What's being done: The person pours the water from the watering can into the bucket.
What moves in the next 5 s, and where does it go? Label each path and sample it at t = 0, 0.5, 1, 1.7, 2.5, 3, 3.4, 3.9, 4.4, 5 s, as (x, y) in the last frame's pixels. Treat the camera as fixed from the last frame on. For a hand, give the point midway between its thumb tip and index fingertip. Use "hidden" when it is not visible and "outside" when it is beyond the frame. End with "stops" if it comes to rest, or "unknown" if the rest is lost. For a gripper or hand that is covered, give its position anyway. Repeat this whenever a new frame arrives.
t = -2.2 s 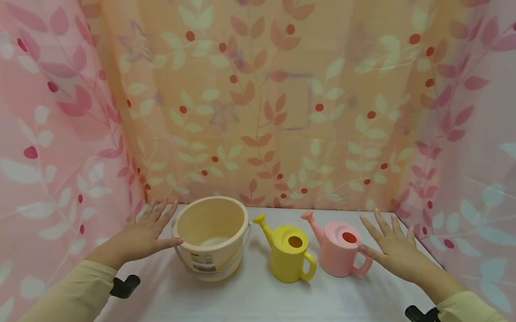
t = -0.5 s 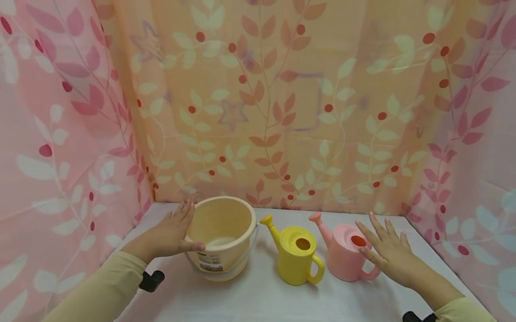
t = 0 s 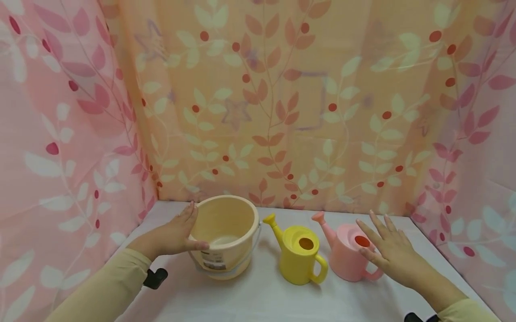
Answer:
yellow watering can: (298, 256) (298, 256) (298, 256) (298, 256) (299, 256) (299, 258) (305, 263) (310, 263) (312, 248) (303, 222)
right hand: (359, 235) (346, 237) (327, 245) (318, 255) (315, 266) (316, 269) (327, 268) (334, 263) (339, 244) (327, 213)

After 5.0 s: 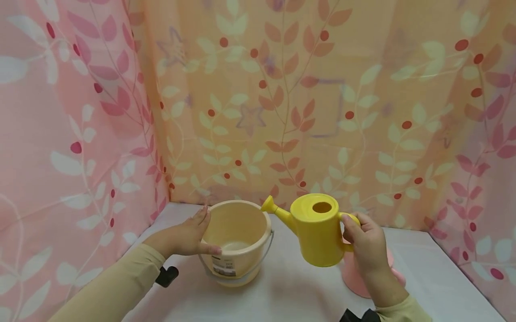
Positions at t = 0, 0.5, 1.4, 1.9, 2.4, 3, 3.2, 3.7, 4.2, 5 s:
yellow watering can: (318, 231) (305, 227) (300, 219) (295, 219) (294, 219) (292, 219) (290, 219) stops
right hand: (344, 222) (320, 212) (311, 205) (308, 205) (306, 206) (301, 204) (298, 203) (296, 202) stops

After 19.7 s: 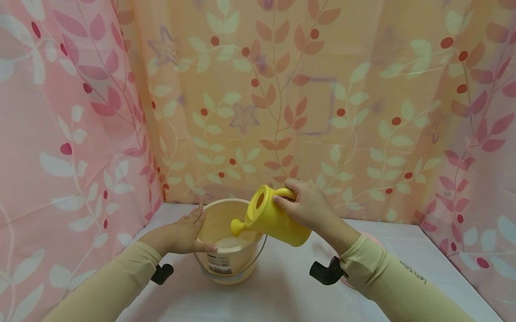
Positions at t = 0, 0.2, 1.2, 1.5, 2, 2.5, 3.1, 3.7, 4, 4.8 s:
right hand: (280, 202) (279, 203) (278, 203) (276, 204) (276, 203) (274, 203) (276, 203) (272, 201) (269, 201) (266, 199)

